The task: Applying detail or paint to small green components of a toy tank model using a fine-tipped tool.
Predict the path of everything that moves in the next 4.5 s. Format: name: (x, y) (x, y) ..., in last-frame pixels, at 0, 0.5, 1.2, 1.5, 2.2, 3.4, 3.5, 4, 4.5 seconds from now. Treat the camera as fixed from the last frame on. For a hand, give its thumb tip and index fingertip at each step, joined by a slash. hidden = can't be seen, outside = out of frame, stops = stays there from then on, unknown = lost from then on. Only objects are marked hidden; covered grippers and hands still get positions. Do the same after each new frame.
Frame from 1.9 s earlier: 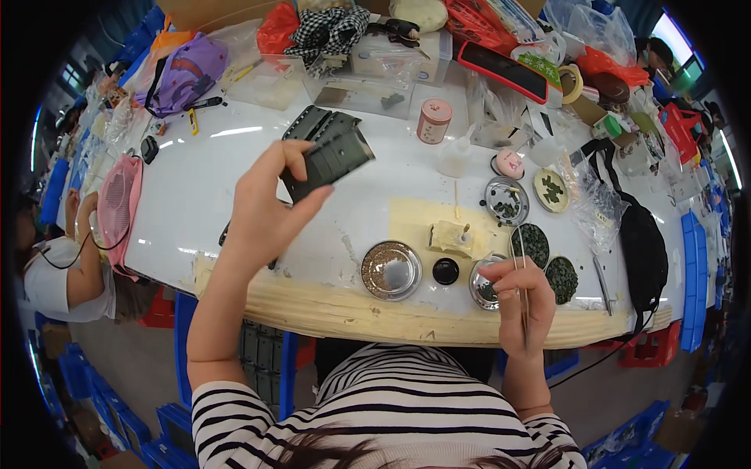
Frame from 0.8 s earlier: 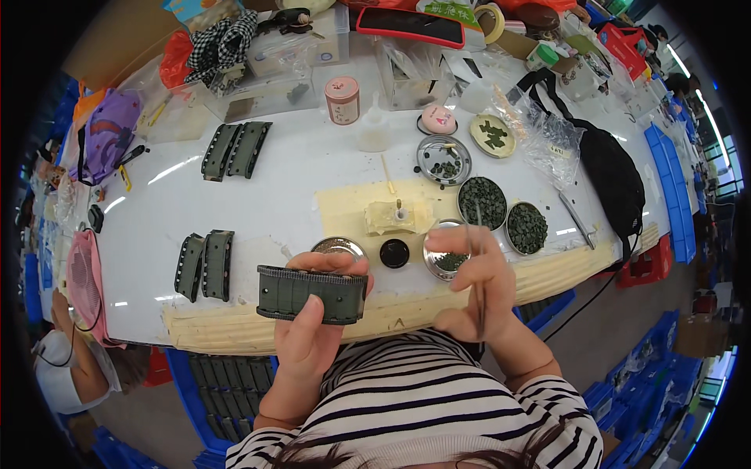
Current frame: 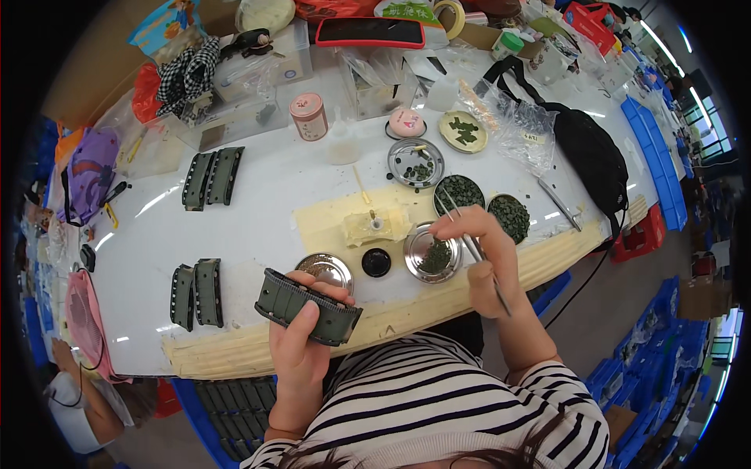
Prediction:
green toy tank hull: (307, 308) (321, 305) (341, 304) (352, 303) stops
metal tweezers: (472, 249) (478, 236) (469, 241) (464, 255) (415, 339) stops
left hand: (309, 309)/(307, 277) (327, 300)/(327, 274) (331, 302)/(337, 290) (346, 296)/(358, 297) (328, 277)/(351, 298) (339, 283)/(359, 302) stops
right hand: (451, 264)/(448, 228) (448, 244)/(447, 239) (444, 245)/(444, 240) (424, 265)/(416, 261) (377, 348)/(363, 313) stops

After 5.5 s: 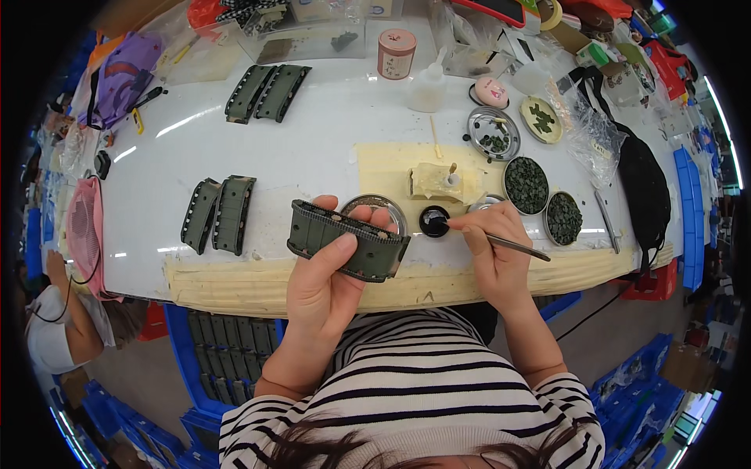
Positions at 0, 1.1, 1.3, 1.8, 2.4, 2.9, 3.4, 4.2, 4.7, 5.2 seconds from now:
green toy tank hull: (349, 242) (363, 238) (364, 238) (364, 237) (367, 240) stops
metal tweezers: (498, 240) (506, 259) (507, 259) (502, 259) (499, 272) (496, 288) (492, 293) (494, 305) stops
left hand: (346, 239)/(329, 195) (357, 229)/(356, 200) unknown
right hand: (462, 228)/(459, 224) (460, 255)/(443, 243) (457, 254)/(440, 242) (453, 254)/(439, 241) (449, 262)/(437, 249) (448, 282)/(440, 258) (444, 288)/(439, 262) (448, 292)/(442, 274) (447, 290)/(440, 275) (461, 293)/(444, 270)

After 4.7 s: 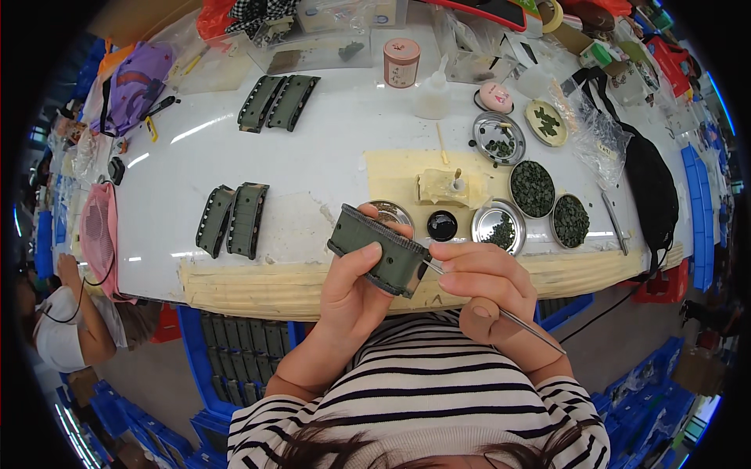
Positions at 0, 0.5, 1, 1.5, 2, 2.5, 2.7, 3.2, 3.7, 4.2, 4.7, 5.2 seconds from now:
green toy tank hull: (378, 251) (379, 249) (356, 224) (363, 218) (381, 240) (379, 244) (378, 245) (377, 243) (362, 249) (362, 250) (365, 255) (369, 255)
metal tweezers: (495, 306) (496, 303) (517, 306) (493, 328) (478, 317) (477, 314) (477, 315) (472, 317) (485, 307) (486, 309) (484, 315) (489, 317)
left hand: (370, 248)/(368, 207) (371, 246)/(371, 206) (298, 211)/(364, 184) (308, 207)/(374, 202) (315, 221)/(364, 211) (313, 226)/(359, 209) (312, 228)/(357, 210) (313, 229)/(354, 201) (337, 250)/(327, 183) (340, 253)/(324, 183) (348, 263)/(321, 193) (339, 258)/(332, 184)
right hand: (452, 292)/(445, 276) (465, 294)/(449, 271) (480, 329)/(471, 280) (443, 332)/(444, 299) (428, 301)/(430, 286) (428, 297)/(428, 281) (430, 298)/(428, 280) (427, 303)/(426, 281) (437, 308)/(432, 276) (436, 316)/(434, 279) (443, 298)/(436, 278) (442, 330)/(439, 288)

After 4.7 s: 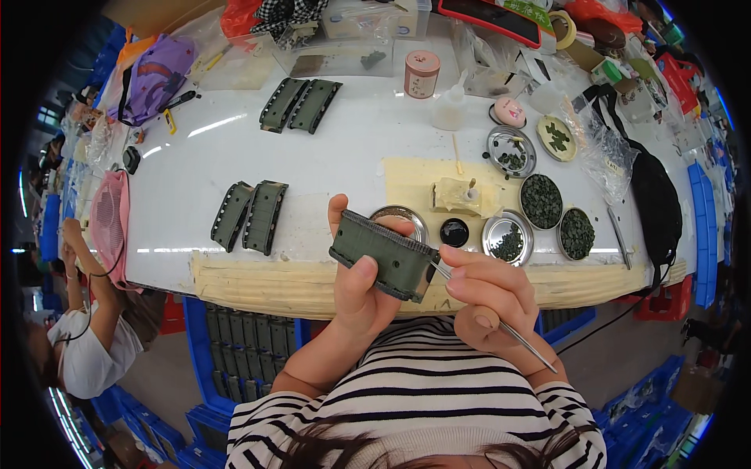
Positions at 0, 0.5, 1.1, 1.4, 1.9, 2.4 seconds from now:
green toy tank hull: (383, 256) (386, 256) (381, 255) (379, 256) (309, 232) (311, 230)
metal tweezers: (494, 317) (499, 319) (494, 318) (500, 312) (442, 246) (426, 245)
left hand: (367, 262)/(342, 195) (358, 256)/(352, 187) (358, 255)/(352, 187) (354, 256)/(345, 185) (301, 225)/(294, 195) (306, 226)/(284, 190)
right hand: (455, 300)/(451, 279) (454, 329)/(453, 289) (446, 320)/(447, 290) (460, 315)/(457, 284) (404, 250)/(408, 242) (399, 246)/(400, 238)

